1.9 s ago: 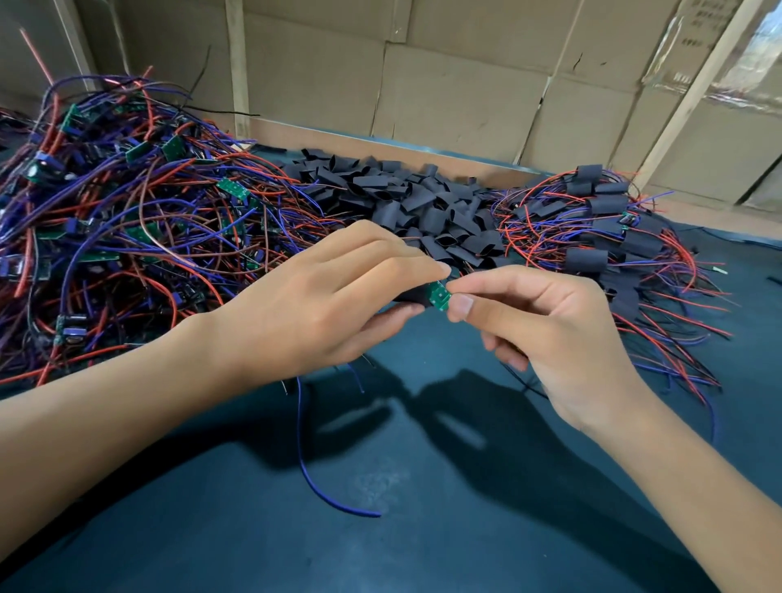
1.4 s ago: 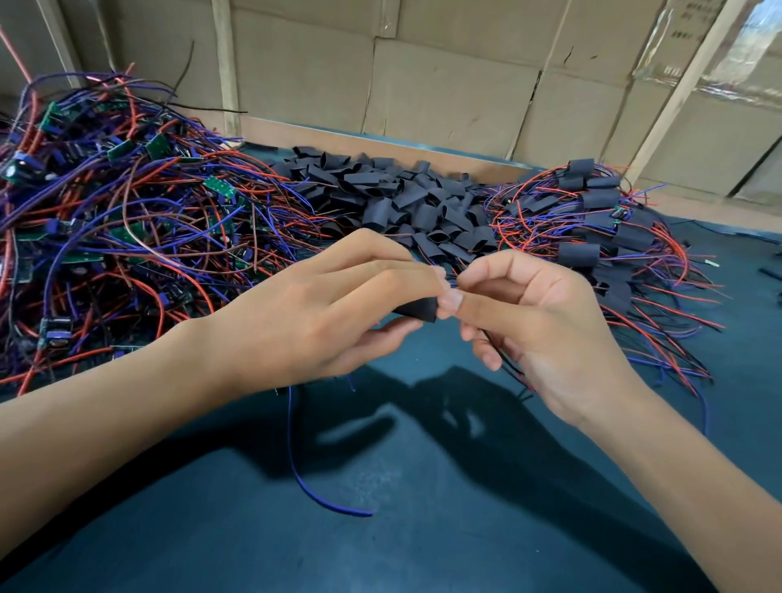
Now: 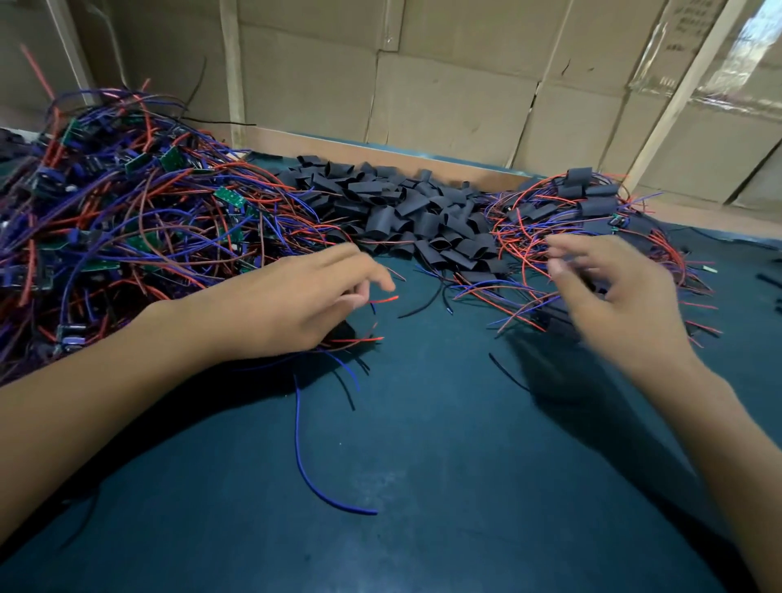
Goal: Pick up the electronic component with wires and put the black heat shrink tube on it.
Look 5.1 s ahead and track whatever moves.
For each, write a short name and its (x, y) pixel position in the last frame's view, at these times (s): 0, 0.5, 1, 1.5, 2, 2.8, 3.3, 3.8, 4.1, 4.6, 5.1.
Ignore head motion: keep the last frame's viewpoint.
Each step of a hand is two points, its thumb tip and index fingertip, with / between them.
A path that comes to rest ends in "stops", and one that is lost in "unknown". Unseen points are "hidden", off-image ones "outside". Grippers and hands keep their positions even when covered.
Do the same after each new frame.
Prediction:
small green circuit board with wires: (348, 303) (368, 296) (389, 319) (454, 345) (483, 328) (508, 295) (525, 288) (519, 301) (498, 333) (466, 282) (448, 293)
black heat shrink tube: hidden hidden hidden hidden hidden hidden (403, 281) (426, 301) (407, 299) (394, 282) (432, 297)
left hand: (359, 296)/(391, 287) (401, 329)/(424, 271) (370, 317)/(375, 312) (390, 265)/(350, 273) (354, 241)/(382, 235) (402, 231)/(371, 196) (400, 309)/(410, 271) (425, 325)/(436, 279) (400, 303)/(411, 293) (386, 303)/(399, 256) (412, 307)/(430, 270)
right hand: (554, 269)/(548, 243) (450, 307)/(443, 301) (508, 295)/(499, 273) (438, 318)/(420, 314) (454, 330)/(432, 320) (484, 303)/(474, 307) (486, 279)/(498, 314) (471, 292)/(484, 325) (435, 336)/(437, 326) (468, 296)/(446, 271) (446, 308)/(467, 293)

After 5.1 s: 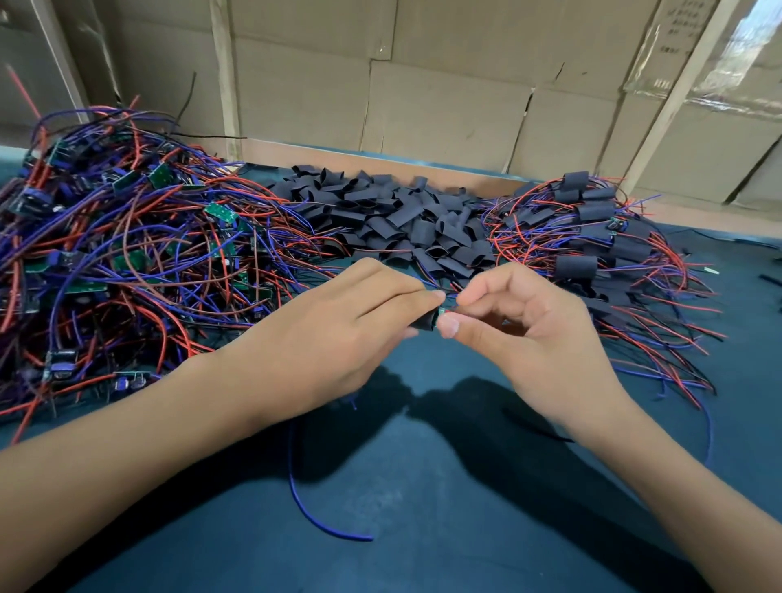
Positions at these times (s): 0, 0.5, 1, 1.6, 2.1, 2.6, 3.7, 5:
small green circuit board with wires: (440, 314) (436, 323) (428, 332) (578, 314) (578, 317) stops
black heat shrink tube: (424, 318) (423, 321) (426, 332) (578, 314) (578, 317) stops
small green circuit board with wires: hidden hidden hidden hidden hidden (462, 366) (423, 323) (483, 277)
left hand: (408, 323)/(424, 284) (407, 325)/(421, 279) (424, 336)/(436, 294) (318, 307)/(290, 295) (332, 298)/(355, 286) (441, 382)/(478, 357) (416, 313)/(426, 303) (400, 301)/(426, 284)
right hand: (441, 323)/(463, 308) (452, 327)/(448, 320) (440, 332)/(450, 306) (592, 337)/(582, 328) (492, 328)/(468, 308) (454, 355)/(429, 342) (522, 296)/(457, 255) (498, 281)/(487, 265)

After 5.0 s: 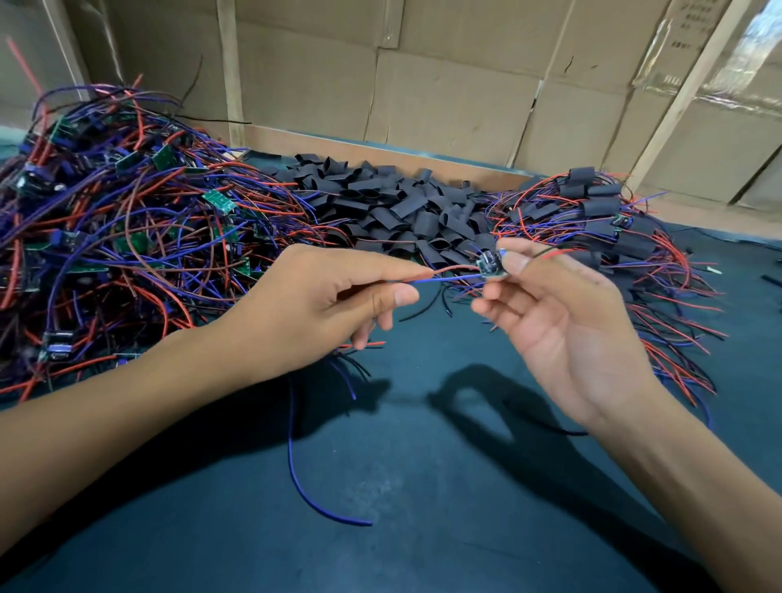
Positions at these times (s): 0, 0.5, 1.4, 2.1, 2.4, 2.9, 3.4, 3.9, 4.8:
small green circuit board with wires: (490, 264) (501, 277) (565, 267) (600, 256) (603, 248) (569, 242) (575, 244) (588, 246) (547, 330)
black heat shrink tube: hidden hidden hidden hidden hidden (414, 293) (414, 304) (418, 321) (398, 294)
left hand: (405, 286)/(432, 269) (417, 307)/(444, 278) (372, 260)/(368, 242) (361, 266)/(368, 247) (394, 258)/(387, 235) (422, 315)/(426, 263) (425, 324)/(429, 273) (431, 345)/(431, 292) (417, 309)/(408, 279)
right hand: (505, 268)/(493, 252) (474, 294)/(457, 270) (504, 268)/(486, 285) (539, 249)/(521, 262) (547, 242)/(524, 260) (511, 265)/(511, 284) (517, 270)/(525, 297) (509, 262)/(514, 276) (458, 311)/(462, 298)

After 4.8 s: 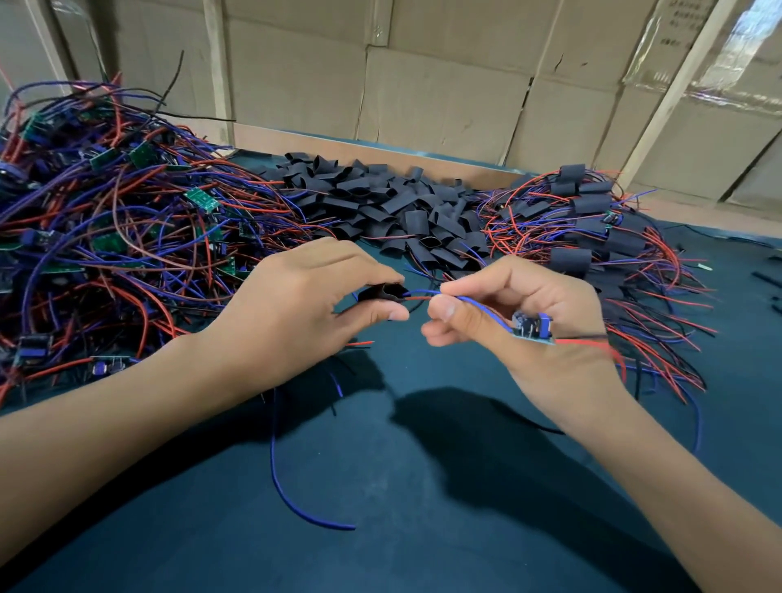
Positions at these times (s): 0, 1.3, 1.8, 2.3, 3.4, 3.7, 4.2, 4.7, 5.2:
small green circuit board with wires: (532, 328) (418, 289) (431, 285) (413, 290) (388, 297) (377, 301) (378, 304) (408, 348) (513, 259)
black heat shrink tube: (382, 292) (393, 296) (408, 293) (401, 290) (376, 297) (368, 301) (371, 303) (408, 345) (513, 259)
left hand: (401, 307)/(392, 278) (412, 305)/(408, 258) (419, 303)/(417, 263) (407, 297)/(404, 251) (393, 311)/(404, 259) (371, 291)/(356, 291) (416, 294)/(360, 281) (412, 360)/(458, 277) (393, 320)/(413, 231)
right hand: (442, 309)/(447, 296) (441, 305)/(448, 290) (440, 300)/(452, 300) (442, 314)/(439, 289) (429, 316)/(418, 301) (419, 329)/(408, 310) (521, 268)/(496, 241) (397, 386)/(377, 369) (532, 257)/(512, 255)

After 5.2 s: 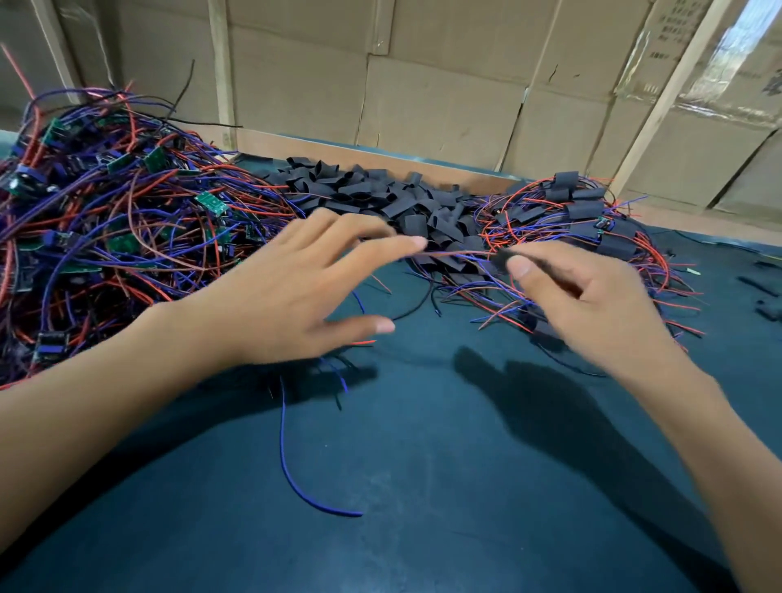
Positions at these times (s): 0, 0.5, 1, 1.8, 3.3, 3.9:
small green circuit board with wires: (503, 262) (545, 289) (540, 287) hidden hidden hidden
black heat shrink tube: (503, 262) (545, 289) (540, 287) hidden hidden hidden
small green circuit board with wires: hidden hidden (389, 313) (423, 330) (520, 299) (519, 309)
left hand: (392, 318)/(410, 235) (280, 287)/(303, 283) (391, 316)/(403, 292) (372, 321)/(374, 324) (402, 249)/(423, 252) (422, 264)/(426, 238)
right hand: (522, 260)/(503, 258) (545, 295)/(537, 250) (409, 331)/(401, 292) (507, 295)/(501, 291) (522, 303)/(500, 300) (491, 298)/(488, 311)

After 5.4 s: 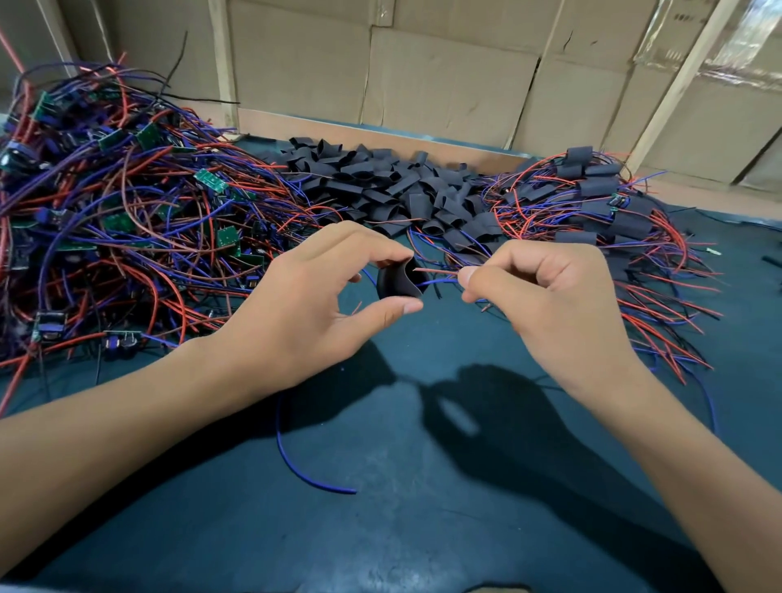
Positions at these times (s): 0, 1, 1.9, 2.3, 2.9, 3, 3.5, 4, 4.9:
small green circuit board with wires: (501, 280) (507, 298) (436, 263) (445, 267) (433, 278) (428, 278) (430, 268) (577, 264) (555, 261)
black heat shrink tube: (400, 280) (352, 253) (402, 266) (411, 271) (415, 276) (419, 278) (428, 268) (577, 264) (555, 261)
left hand: (409, 299)/(401, 250) (359, 262)/(355, 251) (400, 281)/(396, 229) (404, 284)/(400, 231) (409, 286)/(406, 234) (411, 288)/(409, 242) (411, 295)/(403, 214) (369, 315)/(357, 304) (412, 296)/(427, 237)
right hand: (465, 277)/(477, 306) (479, 307)/(478, 294) (451, 270)/(448, 274) (461, 275)/(463, 281) (445, 280)/(451, 288) (439, 283)/(452, 288) (453, 281)/(460, 270) (624, 290)/(598, 285) (395, 331)/(400, 342)

